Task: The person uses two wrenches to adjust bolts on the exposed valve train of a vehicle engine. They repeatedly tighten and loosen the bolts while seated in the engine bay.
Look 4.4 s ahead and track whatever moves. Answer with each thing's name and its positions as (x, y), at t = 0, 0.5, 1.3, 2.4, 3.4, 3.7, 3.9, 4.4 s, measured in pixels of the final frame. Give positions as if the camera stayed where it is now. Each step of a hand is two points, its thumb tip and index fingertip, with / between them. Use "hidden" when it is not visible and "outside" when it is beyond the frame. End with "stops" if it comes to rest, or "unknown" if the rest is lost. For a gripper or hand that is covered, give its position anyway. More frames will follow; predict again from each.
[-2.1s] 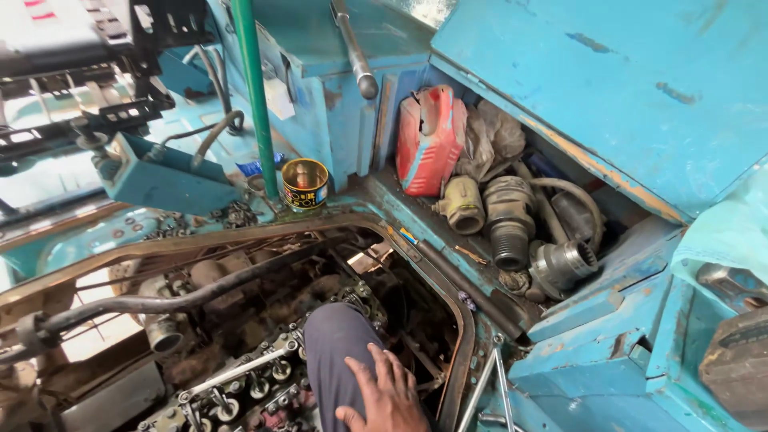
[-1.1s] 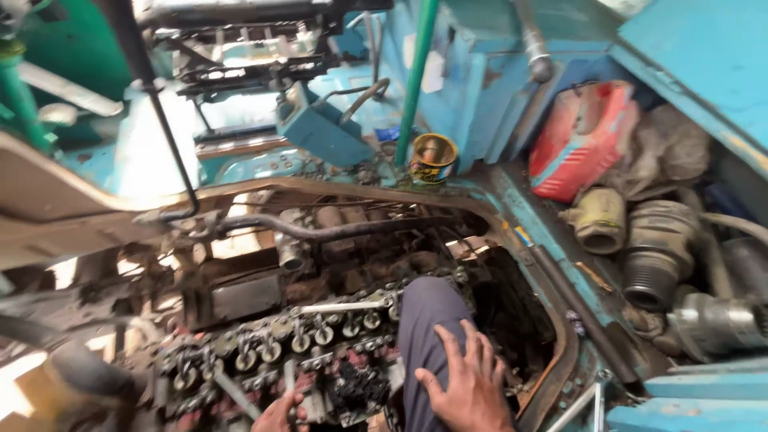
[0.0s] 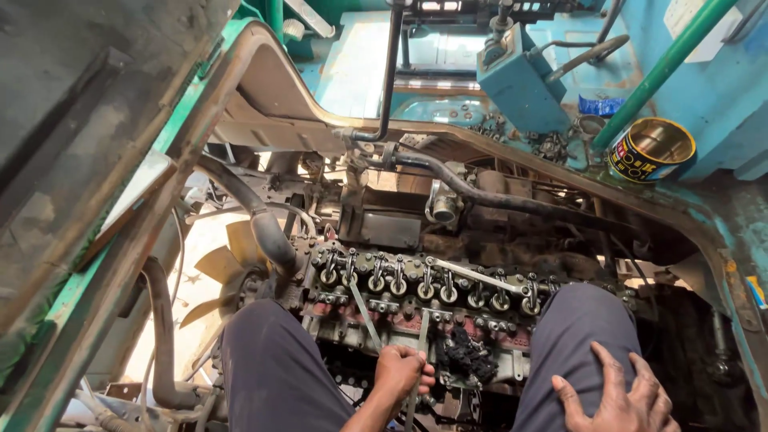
silver ring wrench: (479, 277) (479, 277) (467, 267) (381, 232) (385, 249) (374, 249) (375, 253) (384, 266)
long thin metal feeler gauge strip: (418, 366) (387, 363) (409, 353) (406, 339) (408, 345) (402, 343) stops
left hand: (422, 352)/(423, 357) (388, 336)/(393, 342) (408, 337)/(415, 338) (406, 341)/(413, 343) stops
right hand: (555, 381)/(595, 350) (532, 313)/(543, 292) (488, 270)/(494, 274) (392, 235)/(396, 240) (388, 247)/(389, 248) (391, 251)/(394, 252) (389, 253)/(390, 256) (397, 268)/(401, 281)

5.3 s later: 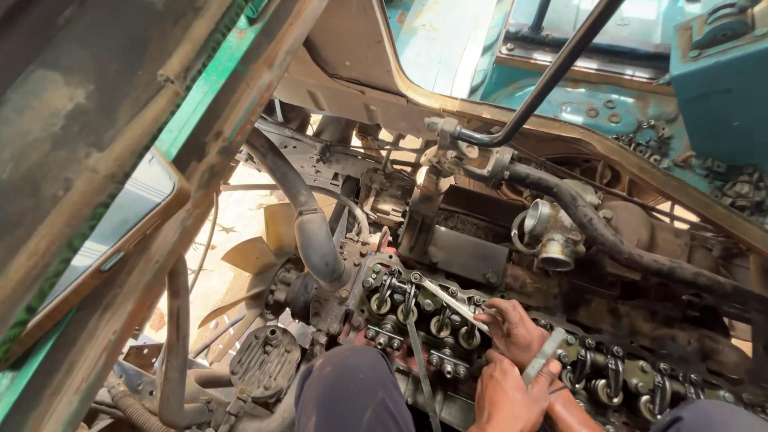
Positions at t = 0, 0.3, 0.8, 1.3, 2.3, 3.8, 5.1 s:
silver ring wrench: (460, 308) (462, 310) (459, 284) (456, 275) (454, 291) (492, 346) (492, 346)
long thin metal feeler gauge strip: (536, 365) (544, 365) (531, 323) (498, 332) (498, 337) outside outside
left hand: (558, 365)/(501, 368) (567, 364)/(506, 358) (552, 313)/(512, 324) (486, 283)/(496, 302) (486, 275)/(506, 293) (486, 385)/(479, 383) (427, 369)/(425, 376)
right hand: (488, 323)/(488, 305) (500, 319)/(497, 301) (481, 286)/(492, 282) (492, 284)/(458, 263) (511, 310)/(502, 313) outside (474, 422)/(472, 430)

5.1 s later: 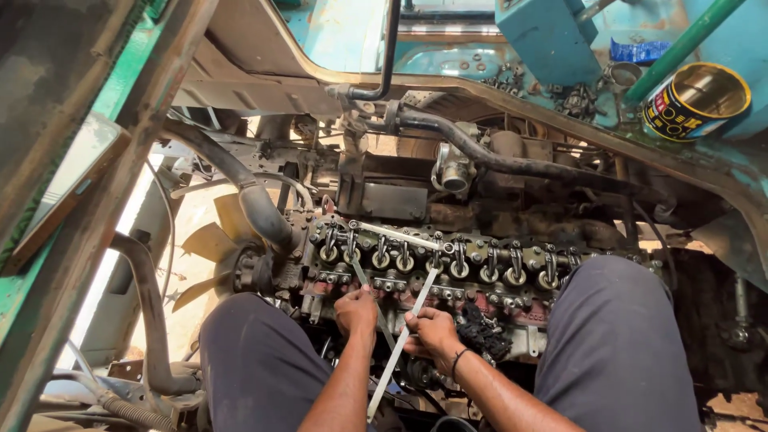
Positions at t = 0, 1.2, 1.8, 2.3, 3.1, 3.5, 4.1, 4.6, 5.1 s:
silver ring wrench: (401, 236) (401, 236) (401, 236) (401, 236) (401, 236) (401, 236) (401, 236) (401, 236) (387, 255)
long thin metal feeler gauge strip: (401, 342) (420, 324) (409, 320) (408, 321) (425, 288) (421, 297) (419, 302) (384, 341) (384, 341)
left hand: (366, 285)/(367, 293) (431, 278)/(423, 279) (426, 281)/(419, 287) (424, 283)/(416, 286) (427, 286)/(417, 290) (427, 284)/(419, 288) (427, 280)/(420, 285) (381, 305)/(377, 289) (350, 279)/(350, 269)
right hand: (408, 313)/(408, 320) (425, 302)/(410, 301) (418, 308)/(405, 305) (407, 312)/(398, 314) (413, 312)/(407, 313) (417, 312)/(410, 313) (419, 311)/(410, 310) (460, 326)/(453, 320) (425, 277)/(431, 271)

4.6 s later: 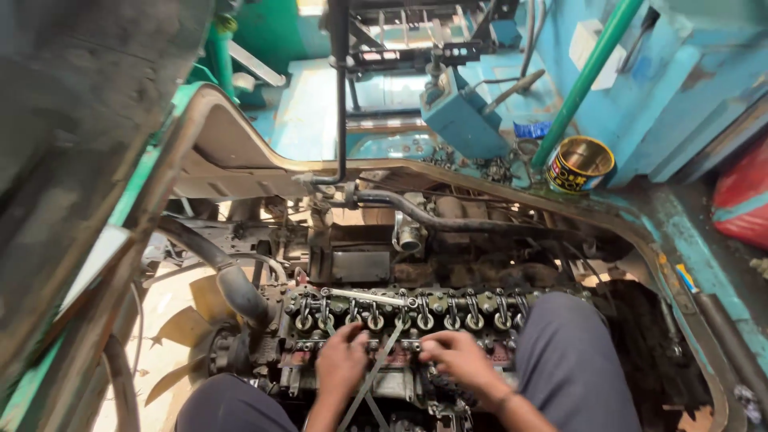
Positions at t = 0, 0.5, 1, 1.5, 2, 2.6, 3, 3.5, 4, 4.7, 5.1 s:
silver ring wrench: (368, 298) (365, 299) (368, 298) (384, 284) (441, 290) (438, 288) (439, 293) (433, 280) (433, 283) (437, 283) (434, 266)
long thin metal feeler gauge strip: (374, 370) (374, 370) (374, 370) (374, 370) (374, 370) (374, 370) (374, 370) (374, 370) (374, 370) (374, 370) (359, 387)
left hand: (362, 338)/(357, 325) (333, 320)/(333, 313) (315, 328)/(318, 326) (340, 351)/(341, 358) (342, 351)/(342, 356) (334, 353)/(337, 359) (329, 347)/(334, 356) (325, 348)/(330, 356) (321, 336)/(305, 348) (340, 311)/(304, 319) (387, 324)/(375, 318)
right hand: (427, 342)/(423, 341) (395, 307)/(400, 302) (381, 301)/(377, 290) (388, 280)/(395, 284) (443, 275)/(457, 271) (440, 279)/(449, 273) (446, 281)/(457, 277) (436, 267)/(445, 261) (444, 276)/(450, 274) (438, 265)/(449, 261) (438, 255)/(448, 250)

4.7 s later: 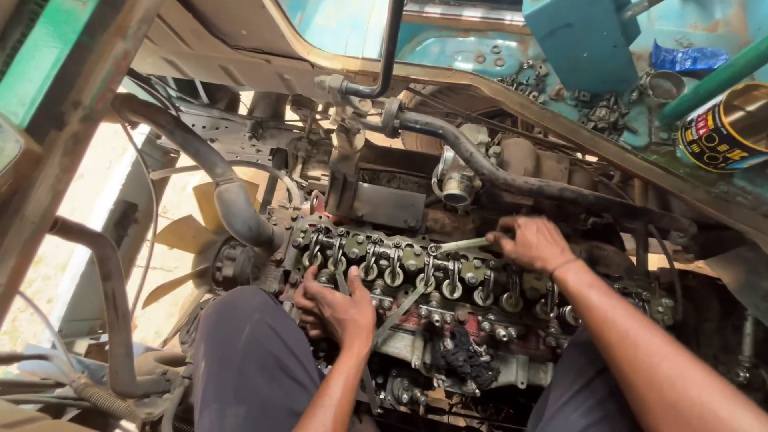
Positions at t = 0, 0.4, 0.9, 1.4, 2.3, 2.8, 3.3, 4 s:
silver ring wrench: (475, 242) (475, 225) (581, 308) (547, 268) (542, 283) (536, 285) stops
long thin metal feeler gauge strip: (385, 326) (364, 348) (402, 315) (403, 326) (402, 324) (400, 325) (398, 325) (402, 330)
left hand: (356, 270)/(313, 270) (409, 295)/(396, 283) (423, 288)/(411, 290) (420, 300)/(411, 295) (410, 307)/(412, 305) (413, 311)/(412, 306) (410, 309)/(414, 314) (427, 292)/(423, 298)
right hand: (486, 234)/(500, 229) (490, 222)/(503, 216) (605, 324)/(597, 352) (575, 300)/(564, 323) (569, 302)/(562, 331) (564, 304)/(558, 331) stops

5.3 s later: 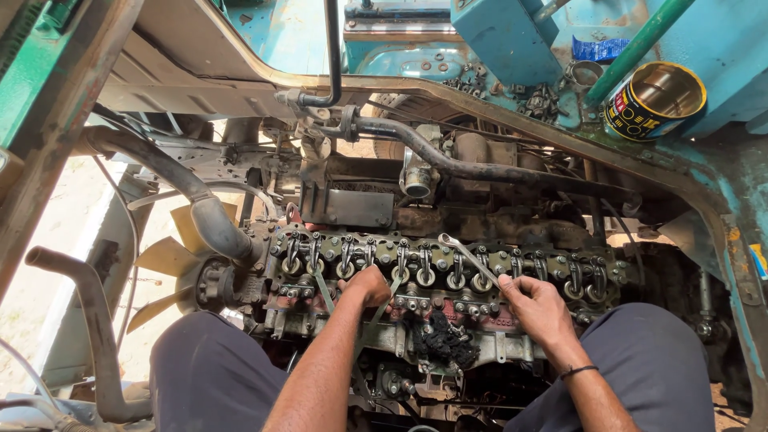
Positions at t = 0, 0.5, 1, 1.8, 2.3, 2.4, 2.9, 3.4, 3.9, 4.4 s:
silver ring wrench: (478, 265) (474, 268) (474, 267) (462, 277) (412, 307) (407, 327) (427, 255) stops
long thin metal feeler gauge strip: (371, 325) (371, 321) (369, 319) (373, 319) (340, 344) stops
left hand: (385, 297)/(383, 301) (387, 289)/(390, 294) (384, 290)/(388, 296) (389, 286)/(387, 290) (375, 301)/(374, 300) (362, 336)/(357, 338) (199, 376)/(160, 364) (192, 374)/(147, 364) (181, 382)/(139, 375) (186, 381)/(142, 369)
right hand: (500, 278)/(505, 303) (497, 279)/(500, 301) (497, 279)/(501, 301) (485, 291)/(487, 301) (446, 306)/(451, 307) (436, 321)/(443, 321) (444, 264)/(450, 272) (439, 267)/(446, 268) (448, 260)/(462, 264) (457, 254)/(463, 255)

